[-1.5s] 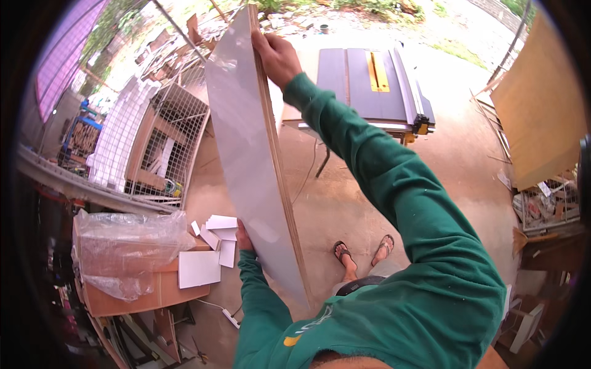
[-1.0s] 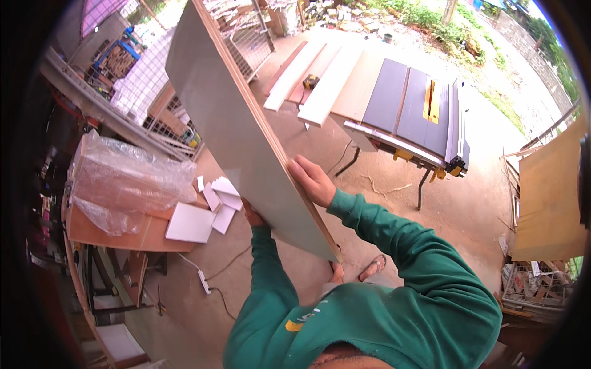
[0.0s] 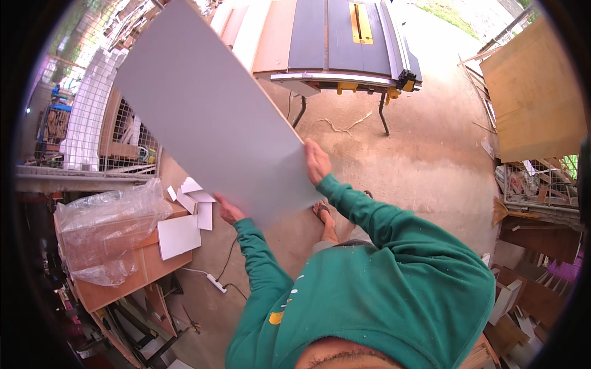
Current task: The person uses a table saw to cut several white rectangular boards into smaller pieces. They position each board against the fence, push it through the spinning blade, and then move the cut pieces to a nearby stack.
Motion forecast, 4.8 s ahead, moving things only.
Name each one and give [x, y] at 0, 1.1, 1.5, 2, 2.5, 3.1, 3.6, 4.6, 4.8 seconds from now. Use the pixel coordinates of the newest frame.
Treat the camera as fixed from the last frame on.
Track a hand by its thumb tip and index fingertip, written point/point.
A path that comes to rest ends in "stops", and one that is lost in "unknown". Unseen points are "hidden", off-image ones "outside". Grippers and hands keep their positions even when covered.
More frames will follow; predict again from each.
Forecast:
wide white laminated board: [220, 120] [351, 130] [353, 119] [355, 116] [353, 109] [353, 101] [355, 94] [355, 83] [354, 81]
left hand: [216, 193]/[219, 193] [309, 183]/[303, 174] [316, 181]/[310, 174] [320, 182]/[312, 173] [319, 174]/[310, 166] [319, 163]/[310, 155] [321, 154]/[312, 147] [323, 136]/[315, 133] [323, 135]/[315, 130]
right hand: [308, 143]/[304, 147] [391, 172]/[384, 181] [377, 87]/[383, 70] [384, 89]/[385, 64] [389, 84]/[384, 59] [389, 77]/[382, 52] [390, 71]/[382, 46] [389, 60]/[382, 38] [389, 59]/[381, 37]

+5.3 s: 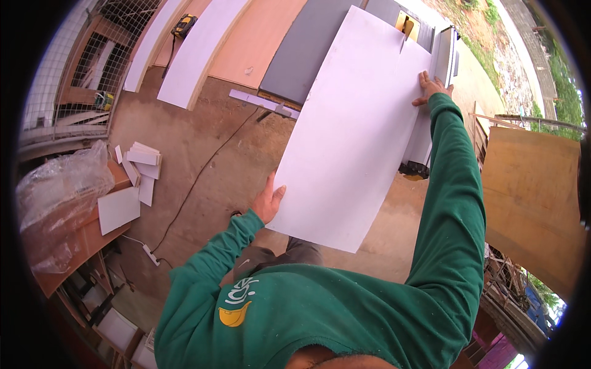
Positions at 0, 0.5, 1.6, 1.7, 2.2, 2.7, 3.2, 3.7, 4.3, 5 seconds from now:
wide white laminated board: [355, 127] [357, 121] [360, 107] [358, 105] [371, 100] [365, 93] [366, 99] [374, 97] [367, 101] [370, 88]
left hand: [283, 188]/[276, 169] [287, 180]/[279, 161] [296, 158]/[288, 140] [297, 155]/[288, 138] [310, 138]/[299, 123] [299, 147]/[293, 129] [296, 157]/[292, 139] [308, 150]/[302, 130] [278, 185]/[285, 164] [280, 175]/[290, 154]

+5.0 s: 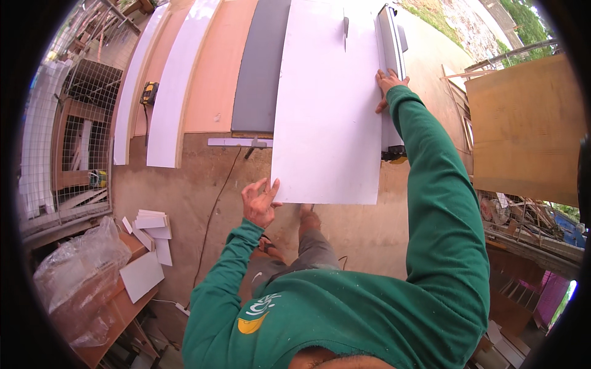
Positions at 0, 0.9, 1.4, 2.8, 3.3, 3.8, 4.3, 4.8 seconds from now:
wide white laminated board: [329, 94] [329, 86] [328, 75] [326, 56] [323, 50] [322, 44] [329, 50] [342, 49]
left hand: [276, 202]/[278, 180] [277, 181]/[280, 158] [277, 172]/[281, 146] [276, 144]/[283, 120] [278, 133]/[285, 109] [277, 125]/[284, 102] [260, 124]/[267, 100] [268, 112]/[271, 91]

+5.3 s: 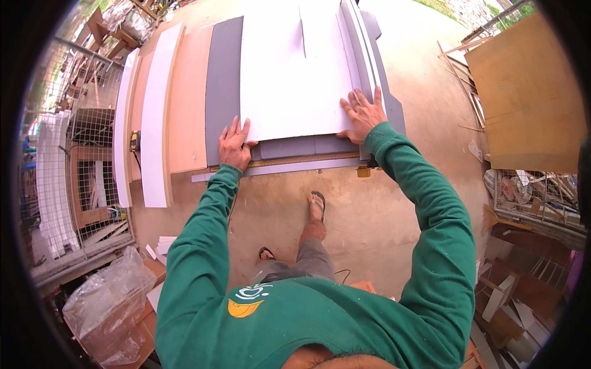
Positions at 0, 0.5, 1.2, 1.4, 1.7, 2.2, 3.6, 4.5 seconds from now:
wide white laminated board: [294, 54] [290, 49] [288, 47] [289, 45] [288, 43] [289, 37] [288, 28] [269, 27]
left hand: [250, 141]/[248, 120] [254, 135]/[250, 114] [257, 125]/[251, 105] [257, 121]/[252, 100] [257, 115]/[253, 95] [253, 102]/[253, 83] [254, 78]/[252, 61] [251, 72]/[249, 56]
right hand: [342, 132]/[344, 100] [342, 127]/[346, 95] [342, 121]/[346, 86] unknown

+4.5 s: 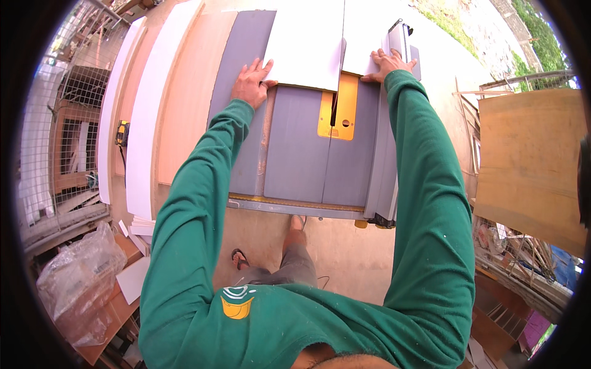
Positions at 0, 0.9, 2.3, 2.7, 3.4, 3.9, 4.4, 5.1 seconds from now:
wide white laminated board: [307, 35] [314, 30] [246, 115] [246, 115] [246, 115] [246, 115] [246, 119] [264, 257]
narrow white laminated strip: [366, 33] [369, 18] [401, 27] [411, 92] [125, 130] [133, 133] stops
left hand: [269, 80]/[272, 60] [274, 66]/[265, 49] [309, 112]/[326, 106] [416, 157]/[409, 137] [133, 229]/[138, 201] [132, 197]/[126, 188] [215, 192]/[200, 172] [246, 287]/[238, 271]
right hand: [364, 81]/[375, 53] [365, 59]/[373, 38] [476, 71]/[477, 54] [469, 151]/[444, 124] [147, 182]/[149, 165] [187, 187]/[201, 172] [263, 187]/[276, 177] [293, 294]/[292, 289]

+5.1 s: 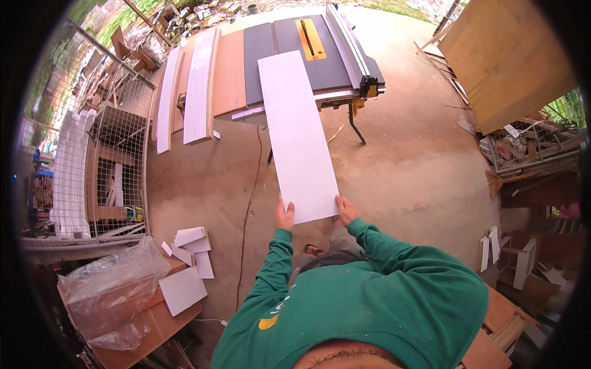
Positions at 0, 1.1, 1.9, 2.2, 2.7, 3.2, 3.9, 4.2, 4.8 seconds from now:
wide white laminated board: [295, 132] [339, 128] [336, 113] [335, 109] [334, 104] [330, 94] [327, 87] [333, 93] [331, 90]
left hand: [292, 201]/[282, 191] [337, 214]/[326, 204] [337, 205]/[326, 196] [336, 198]/[325, 190] [336, 191]/[326, 181] [336, 185]/[324, 175] [334, 175]/[323, 165] [334, 171]/[322, 159] [332, 162]/[320, 151]
right hand: [337, 196]/[337, 202] [343, 98]/[336, 69] [350, 89]/[335, 63] [349, 85]/[335, 60] [348, 80]/[334, 55] unknown

